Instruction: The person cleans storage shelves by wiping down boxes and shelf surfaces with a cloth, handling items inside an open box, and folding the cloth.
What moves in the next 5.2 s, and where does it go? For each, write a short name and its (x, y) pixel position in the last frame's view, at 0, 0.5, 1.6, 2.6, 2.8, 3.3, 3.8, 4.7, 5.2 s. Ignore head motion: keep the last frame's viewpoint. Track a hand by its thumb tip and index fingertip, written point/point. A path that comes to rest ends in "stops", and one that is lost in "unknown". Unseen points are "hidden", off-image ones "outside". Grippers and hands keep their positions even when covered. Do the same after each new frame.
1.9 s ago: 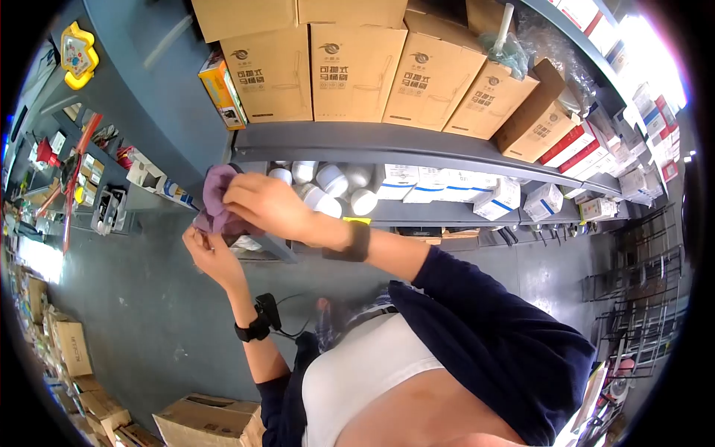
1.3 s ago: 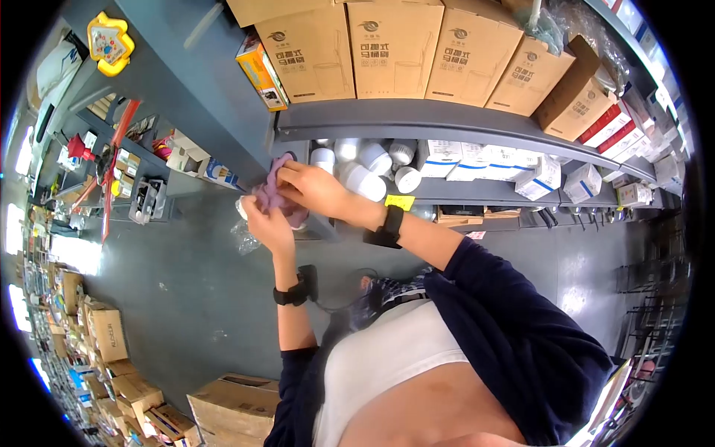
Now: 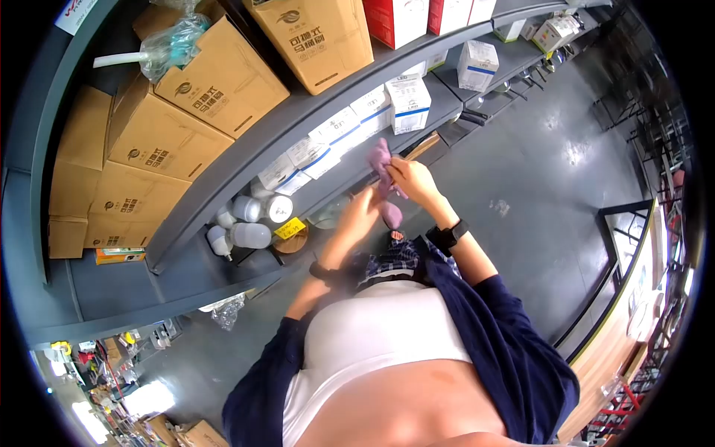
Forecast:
purple cloth: (384, 179) (360, 176) (270, 132) (278, 134) (283, 136) (275, 135) (258, 154) (306, 113) (374, 70)
left hand: (380, 207)/(378, 191) (354, 204)/(350, 194) (291, 125)/(276, 108) (296, 136)/(276, 113) (307, 151)/(291, 127) (289, 152)/(277, 127) (268, 170)/(256, 145) (312, 137)/(308, 113) (371, 103)/(375, 81)
right hand: (388, 172)/(391, 171) (371, 173)/(378, 174) (296, 125)/(289, 109) (303, 120)/(294, 106) (304, 128)/(298, 117) (294, 127)/(288, 115) (276, 147)/(268, 136) (325, 131)/(317, 111) (390, 81)/(380, 61)

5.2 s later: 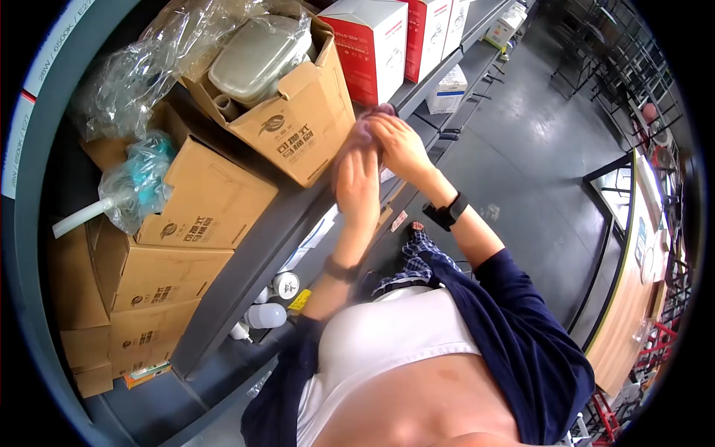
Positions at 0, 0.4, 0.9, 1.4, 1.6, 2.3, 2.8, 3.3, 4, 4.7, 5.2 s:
purple cloth: (364, 136) (380, 134) (393, 108) (319, 204) (327, 194) (506, 153) (531, 112) (490, 16) (498, 9) (502, 4) (502, 3)
left hand: (369, 173)/(368, 149) (374, 170)/(379, 147) (386, 149)/(391, 126) (313, 242)/(317, 228) (322, 228)/(325, 213) (484, 150)/(491, 137) (516, 100)/(518, 91) (480, 13)/(478, 6) (491, 4)/outside (495, 0)/outside (496, 2)/outside
right hand: (384, 146)/(369, 126) (398, 150)/(389, 131) (407, 127)/(397, 108) (336, 224)/(324, 208) (345, 212)/(334, 196) (563, 141)/(566, 135) unknown

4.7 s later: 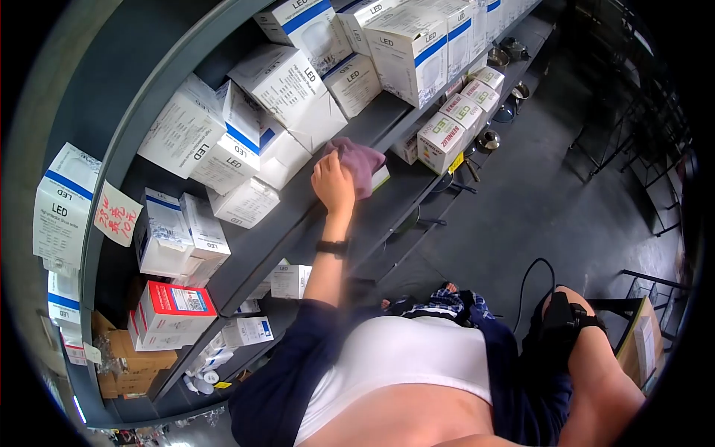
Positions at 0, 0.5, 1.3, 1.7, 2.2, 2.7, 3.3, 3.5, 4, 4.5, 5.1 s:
purple cloth: (357, 164) (354, 165) (352, 167) (346, 173) (303, 217) (290, 230) (284, 230) (282, 231) (296, 213) (375, 135) (337, 157)
left hand: (339, 165)/(336, 153) (340, 169)/(336, 155) (340, 174)/(336, 161) (330, 184)/(327, 171) (282, 236)/(278, 224) (270, 246)/(264, 236) (273, 246)/(265, 235) (271, 246)/(265, 235) (291, 223)/(285, 212) (374, 145)/(371, 131) (327, 188)/(321, 169)

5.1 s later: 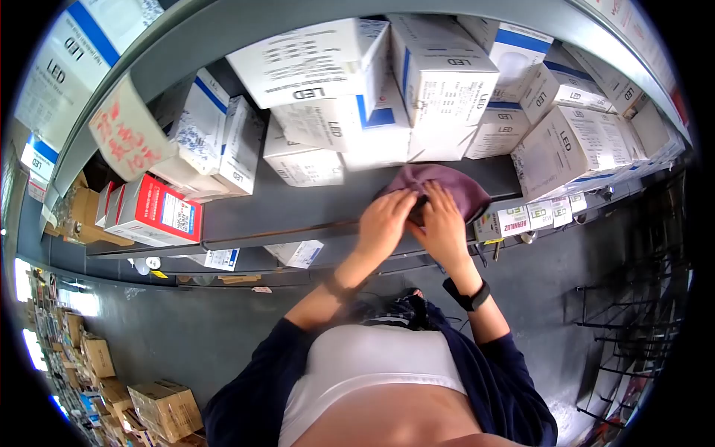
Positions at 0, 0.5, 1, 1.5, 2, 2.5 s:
purple cloth: (436, 192) (299, 212) (333, 217) (426, 212) (364, 205) (362, 205)
white LED bulb box with blue stripe: (304, 160) (304, 160) (270, 154) (312, 155) (303, 155) (305, 159)
left hand: (405, 214)/(413, 193) (268, 245)/(263, 226) (291, 207)/(270, 186) (378, 209)/(352, 174) (311, 190)/(277, 173) (328, 227)/(312, 202)
right hand: (412, 224)/(424, 200) (278, 249)/(276, 218) (326, 246)/(311, 225) (429, 238)/(420, 212) (347, 221)/(344, 192) (342, 223)/(339, 196)

